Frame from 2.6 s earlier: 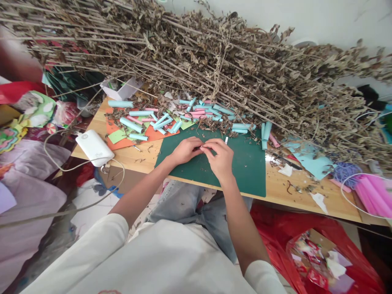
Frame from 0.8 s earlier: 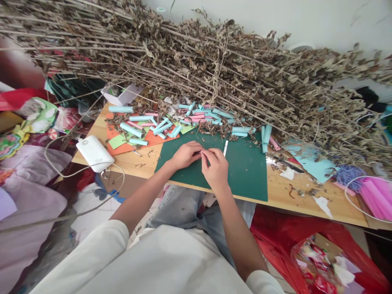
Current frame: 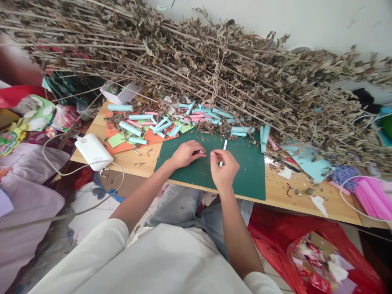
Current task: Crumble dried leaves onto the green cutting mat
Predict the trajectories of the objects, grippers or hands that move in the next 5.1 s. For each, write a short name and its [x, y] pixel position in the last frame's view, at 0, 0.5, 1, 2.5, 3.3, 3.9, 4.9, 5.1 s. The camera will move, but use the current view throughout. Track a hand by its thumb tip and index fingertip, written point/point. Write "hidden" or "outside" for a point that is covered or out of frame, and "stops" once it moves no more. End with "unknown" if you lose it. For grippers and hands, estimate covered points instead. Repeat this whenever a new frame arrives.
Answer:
white pen-like stick: [224, 152] [218, 151] [224, 150] [221, 147] [218, 152] [213, 150] [206, 146] [205, 147]
right hand: [213, 153]/[211, 152] [219, 157]/[220, 160] [217, 148]/[215, 148] [216, 147]/[213, 148] [213, 150]/[211, 151] [210, 150]/[208, 151] [206, 147]/[206, 146] [207, 140]/[210, 137]

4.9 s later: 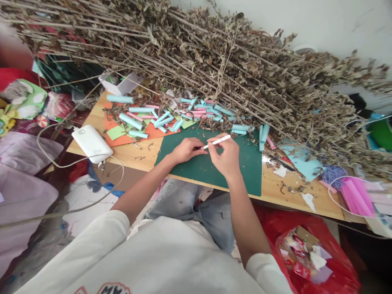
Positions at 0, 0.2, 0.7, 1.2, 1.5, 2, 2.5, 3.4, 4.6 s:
white pen-like stick: [217, 141] [221, 142] [212, 138] [206, 135] [212, 135] [213, 134] [212, 132] [212, 131] [241, 145]
pink paper tube: [201, 149] [202, 148] [200, 147] [199, 147] [200, 147] [200, 146] [200, 146] [200, 146] [194, 135]
left hand: [208, 153]/[205, 152] [209, 153]/[205, 152] [208, 153]/[204, 152] [207, 152]/[204, 151] [207, 152]/[204, 150] [207, 152]/[204, 151] [206, 151]/[203, 151] [207, 152]/[203, 151] [193, 139]/[192, 135]
right hand: [210, 143]/[209, 143] [212, 136]/[215, 133] [223, 121]/[216, 143] [216, 124]/[213, 144] [225, 119]/[218, 141] [228, 123]/[219, 144] [210, 126]/[209, 145] [214, 122]/[213, 141] [245, 138]/[247, 141]

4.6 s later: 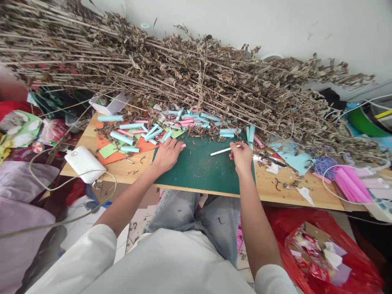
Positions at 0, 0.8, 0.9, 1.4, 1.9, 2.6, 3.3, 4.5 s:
small bunch of dried leaves: hidden [221, 136] [221, 139] [202, 156] [204, 157] [202, 156] [202, 154] [198, 154]
left hand: [183, 149]/[183, 145] [186, 147]/[191, 141] [195, 145]/[200, 138] [200, 155]/[201, 152] [199, 156]/[201, 155] [198, 157]/[201, 150] [201, 155]/[202, 154] [203, 154]/[203, 151]
right hand: [233, 142]/[235, 144] [220, 135]/[217, 134] [220, 136]/[218, 135] [204, 155]/[204, 152] [210, 151]/[206, 148] [207, 158]/[203, 155] [205, 155]/[205, 155] [203, 157]/[201, 154]

